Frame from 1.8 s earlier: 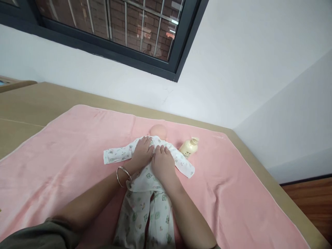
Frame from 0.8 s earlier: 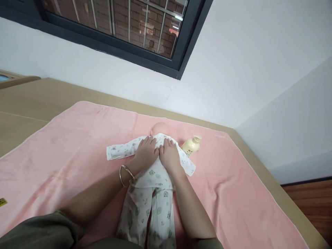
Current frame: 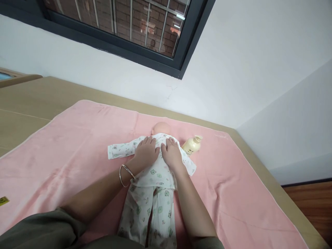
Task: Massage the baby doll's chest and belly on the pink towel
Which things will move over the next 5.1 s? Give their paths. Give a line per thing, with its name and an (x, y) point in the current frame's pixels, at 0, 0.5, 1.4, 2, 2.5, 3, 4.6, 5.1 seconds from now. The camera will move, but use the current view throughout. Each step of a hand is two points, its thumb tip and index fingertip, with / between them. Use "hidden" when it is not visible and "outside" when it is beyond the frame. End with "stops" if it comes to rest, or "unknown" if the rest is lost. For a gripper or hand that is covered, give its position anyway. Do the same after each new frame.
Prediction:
right hand: (163, 143)/(166, 138) (163, 144)/(163, 144) (163, 144)/(164, 140) (160, 144)/(161, 136) (162, 143)/(163, 135) (162, 146)/(161, 139) (160, 148)/(159, 141) unknown

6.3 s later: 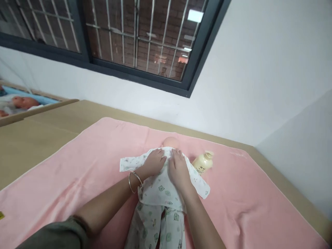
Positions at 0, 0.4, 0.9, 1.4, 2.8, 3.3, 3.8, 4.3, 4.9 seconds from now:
left hand: (165, 155)/(166, 155) (166, 155)/(167, 152) (170, 156)/(171, 151) (186, 143)/(195, 146) (163, 151)/(181, 153) (178, 178)/(191, 174) (180, 166)/(180, 155) (163, 150)/(166, 146) (163, 152)/(166, 148)
right hand: (171, 157)/(170, 149) (166, 162)/(167, 153) (207, 153)/(207, 142) (212, 155)/(210, 144) (144, 195)/(174, 161) (160, 200)/(188, 166) (172, 167)/(169, 143) (165, 158)/(161, 153) (169, 159)/(173, 150)

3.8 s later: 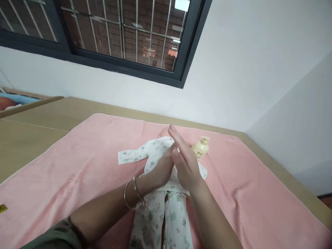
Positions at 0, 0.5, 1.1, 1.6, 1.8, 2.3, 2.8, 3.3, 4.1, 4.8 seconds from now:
baby doll in white patterned pajamas: (161, 168) (164, 174) (166, 174) (165, 174) (163, 172) (163, 171) (162, 172) stops
left hand: (179, 150)/(178, 141) (160, 140)/(163, 137) (161, 142)/(163, 138) (162, 144)/(163, 139) (160, 140)/(162, 137) (161, 145)/(164, 141) (162, 146)/(162, 140) stops
right hand: (172, 148)/(166, 127) (164, 148)/(159, 144) (168, 149)/(170, 140) (168, 147)/(170, 140) (165, 146)/(166, 139) (167, 142)/(168, 141) (168, 147)/(168, 143) (166, 151)/(167, 145) (170, 144)/(169, 143) (166, 148)/(167, 142)

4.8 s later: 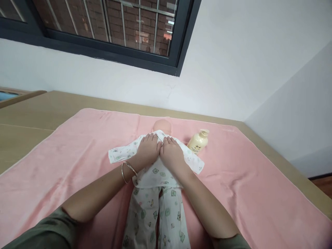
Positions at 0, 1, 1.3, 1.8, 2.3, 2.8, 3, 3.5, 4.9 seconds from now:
left hand: (159, 141)/(157, 136) (159, 144)/(161, 142) (159, 141)/(158, 135) (160, 143)/(160, 137) (160, 144)/(159, 138) (159, 141)/(160, 139) (161, 145)/(161, 137) (159, 141)/(160, 137) (159, 143)/(163, 137)

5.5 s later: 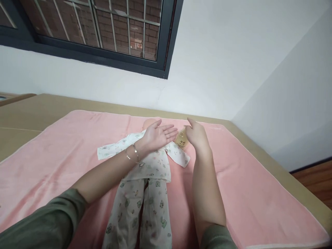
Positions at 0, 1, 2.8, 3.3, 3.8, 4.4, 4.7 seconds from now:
left hand: (163, 120)/(175, 124) (149, 125)/(158, 128) unknown
right hand: (189, 125)/(187, 117) (173, 127)/(180, 126) (82, 210)/(115, 136) (36, 247)/(11, 210) (130, 143)/(137, 116) (144, 137)/(139, 132) (145, 140)/(147, 132)

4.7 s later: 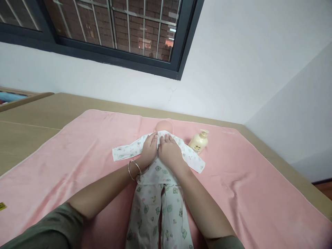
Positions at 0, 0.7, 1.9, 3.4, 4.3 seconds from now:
left hand: (156, 135)/(159, 133) (156, 136)/(159, 133) (162, 140)/(161, 138) (161, 139)/(160, 139) (162, 148)/(163, 144)
right hand: (160, 144)/(161, 135) (160, 142)/(160, 135) (167, 144)/(168, 150) (167, 137)/(168, 141) (167, 138)/(170, 139)

